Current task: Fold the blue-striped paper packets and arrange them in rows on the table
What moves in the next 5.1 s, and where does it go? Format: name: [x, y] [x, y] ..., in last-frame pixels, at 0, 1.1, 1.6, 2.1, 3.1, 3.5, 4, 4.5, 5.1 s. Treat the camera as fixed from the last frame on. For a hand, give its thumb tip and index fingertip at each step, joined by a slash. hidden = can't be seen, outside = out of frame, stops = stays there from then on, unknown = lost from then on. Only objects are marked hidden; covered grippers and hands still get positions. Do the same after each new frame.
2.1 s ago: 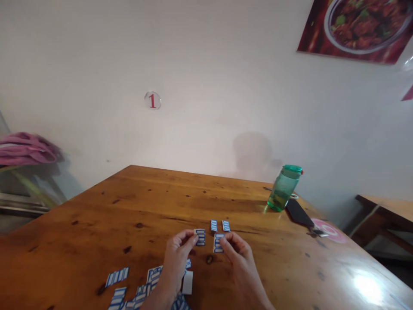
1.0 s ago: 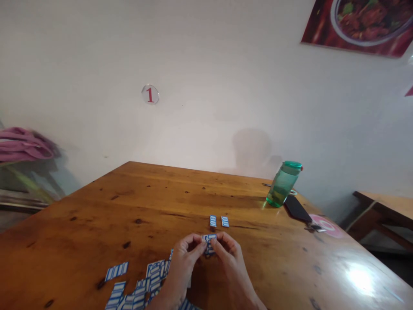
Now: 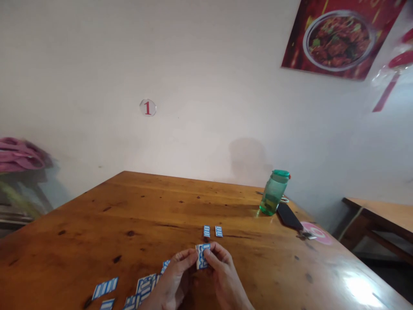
small stack of blue-striped paper packets: [203, 256] [200, 255] [202, 253] [195, 250] [97, 289] [86, 307] [84, 309] [94, 293] [191, 241]
left hand: [200, 252]/[199, 257] [203, 253]/[202, 260] [203, 253]/[204, 257] [196, 248]/[195, 252] [98, 302]/[87, 297] outside outside [96, 302]/[87, 297] [194, 238]/[193, 240]
right hand: [206, 249]/[206, 256] [203, 249]/[201, 254] [202, 249]/[199, 254] [202, 250]/[198, 251] [151, 282]/[147, 276] [143, 307]/[134, 302] outside [122, 296]/[121, 296] [213, 241]/[215, 240]

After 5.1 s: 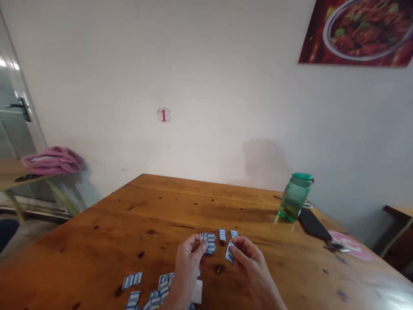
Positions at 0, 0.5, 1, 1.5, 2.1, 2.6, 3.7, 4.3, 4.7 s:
small stack of blue-striped paper packets: [208, 243] [216, 253] [218, 255] [220, 252] [223, 256] [224, 257] [222, 257] [223, 258] [221, 255]
left hand: [211, 240]/[210, 242] [219, 250]/[220, 253] [221, 253]/[220, 253] [219, 250]/[220, 254] [221, 251]/[224, 255] [222, 255]/[226, 259] [223, 256]/[228, 260] [225, 257]/[230, 258] [225, 255]/[225, 253]
right hand: [231, 245]/[232, 244] [230, 249]/[232, 254] [224, 252]/[226, 254] [227, 250]/[230, 257] [228, 251]/[231, 257] [228, 252]/[232, 258] [226, 252]/[229, 259] [224, 253]/[227, 258] [224, 252]/[225, 255]

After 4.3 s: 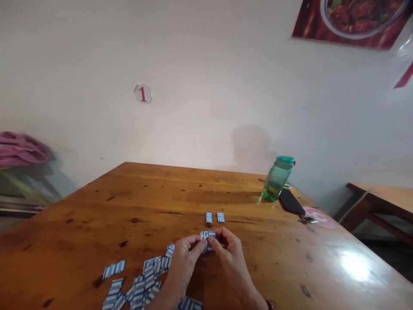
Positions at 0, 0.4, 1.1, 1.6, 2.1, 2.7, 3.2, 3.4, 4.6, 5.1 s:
small stack of blue-striped paper packets: [208, 240] [205, 238] [209, 242] [201, 253] [203, 253] [205, 242] [200, 242] [199, 242] [202, 246] [202, 246]
left hand: [209, 239]/[214, 240] [209, 238]/[210, 236] [185, 293]/[193, 258] [185, 271]/[194, 245] [187, 276]/[194, 248] [196, 252]/[195, 244] [200, 242]/[195, 246] [200, 243]/[195, 246] [202, 246]/[199, 249] [201, 247]/[199, 250]
right hand: [208, 236]/[211, 240] [208, 236]/[209, 238] [211, 239]/[210, 245] [209, 257]/[203, 259] [207, 255]/[202, 257] [203, 245]/[206, 250] [210, 234]/[206, 247] [201, 244]/[204, 251] [204, 244]/[203, 251] [205, 244]/[206, 251]

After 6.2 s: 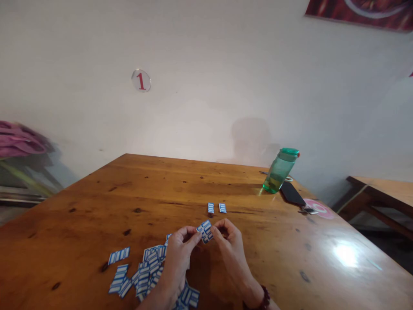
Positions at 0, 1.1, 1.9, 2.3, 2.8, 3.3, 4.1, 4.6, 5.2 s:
small stack of blue-striped paper packets: [205, 232] [206, 238] [203, 240] [205, 232] [201, 237] [200, 235] [236, 208] [233, 207] [232, 207]
left hand: [204, 233]/[202, 236] [190, 246]/[194, 224] [195, 263]/[198, 234] [201, 236]/[199, 229] [200, 234]/[197, 237] [198, 234]/[198, 237] [188, 224]/[189, 222] [185, 222]/[185, 220] [184, 223]/[185, 220]
right hand: [211, 226]/[212, 233] [211, 238]/[206, 242] [211, 241]/[206, 242] [204, 232]/[207, 237] [201, 234]/[203, 236] [205, 234]/[205, 239] [238, 200]/[238, 198] [237, 200]/[240, 198] [235, 206]/[238, 204]

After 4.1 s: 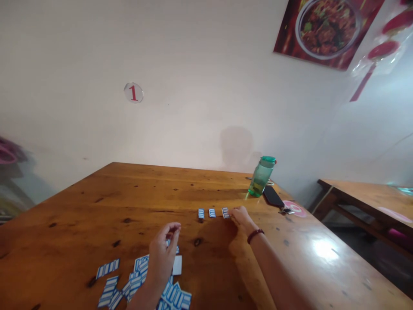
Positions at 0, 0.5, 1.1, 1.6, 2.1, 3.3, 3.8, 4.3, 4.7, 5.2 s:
left hand: [180, 230]/[181, 228] [177, 228]/[177, 227] [176, 229]/[177, 227] [160, 223]/[163, 219] outside/[190, 283] [106, 264]/[113, 263] [106, 267]/[110, 270] [105, 270]/[111, 271] [107, 298]/[124, 282] [109, 295]/[116, 287]
right hand: [227, 205]/[227, 204] [226, 206]/[228, 204] [224, 211]/[226, 210] [224, 208]/[226, 207] [220, 240]/[223, 246] [205, 291]/[205, 301] [206, 291]/[205, 301] [205, 292]/[205, 302] [204, 293]/[204, 304] [204, 295]/[204, 306]

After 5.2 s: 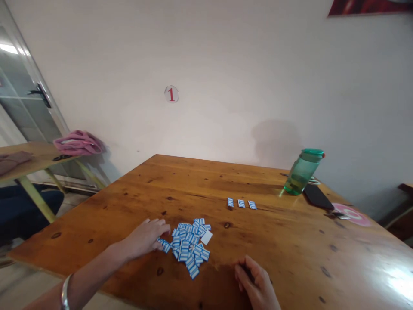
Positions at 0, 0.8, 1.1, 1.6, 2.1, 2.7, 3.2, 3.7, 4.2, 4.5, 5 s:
long blue-striped paper packet: hidden [156, 247] [152, 244] [211, 210] [210, 214] [213, 216] [211, 209] [216, 209] [221, 211] stops
blue-striped paper packet: [163, 245] [163, 246] [157, 244] [213, 220] [212, 218] [218, 218] [226, 213] [228, 211] [224, 214] stops
left hand: [163, 244]/[166, 240] [158, 248]/[160, 245] [156, 247]/[156, 246] [214, 211]/[209, 214] [212, 213]/[209, 216] [216, 215]/[213, 218] [215, 208]/[212, 210] [220, 210]/[219, 211] [223, 213]/[224, 212] stops
right hand: [234, 263]/[234, 273] [233, 263]/[232, 272] [232, 265]/[232, 274] [220, 211]/[211, 222] [215, 217]/[216, 225] [218, 213]/[216, 217] [225, 207]/[224, 214] [229, 206]/[231, 212] [225, 209]/[227, 216] stops

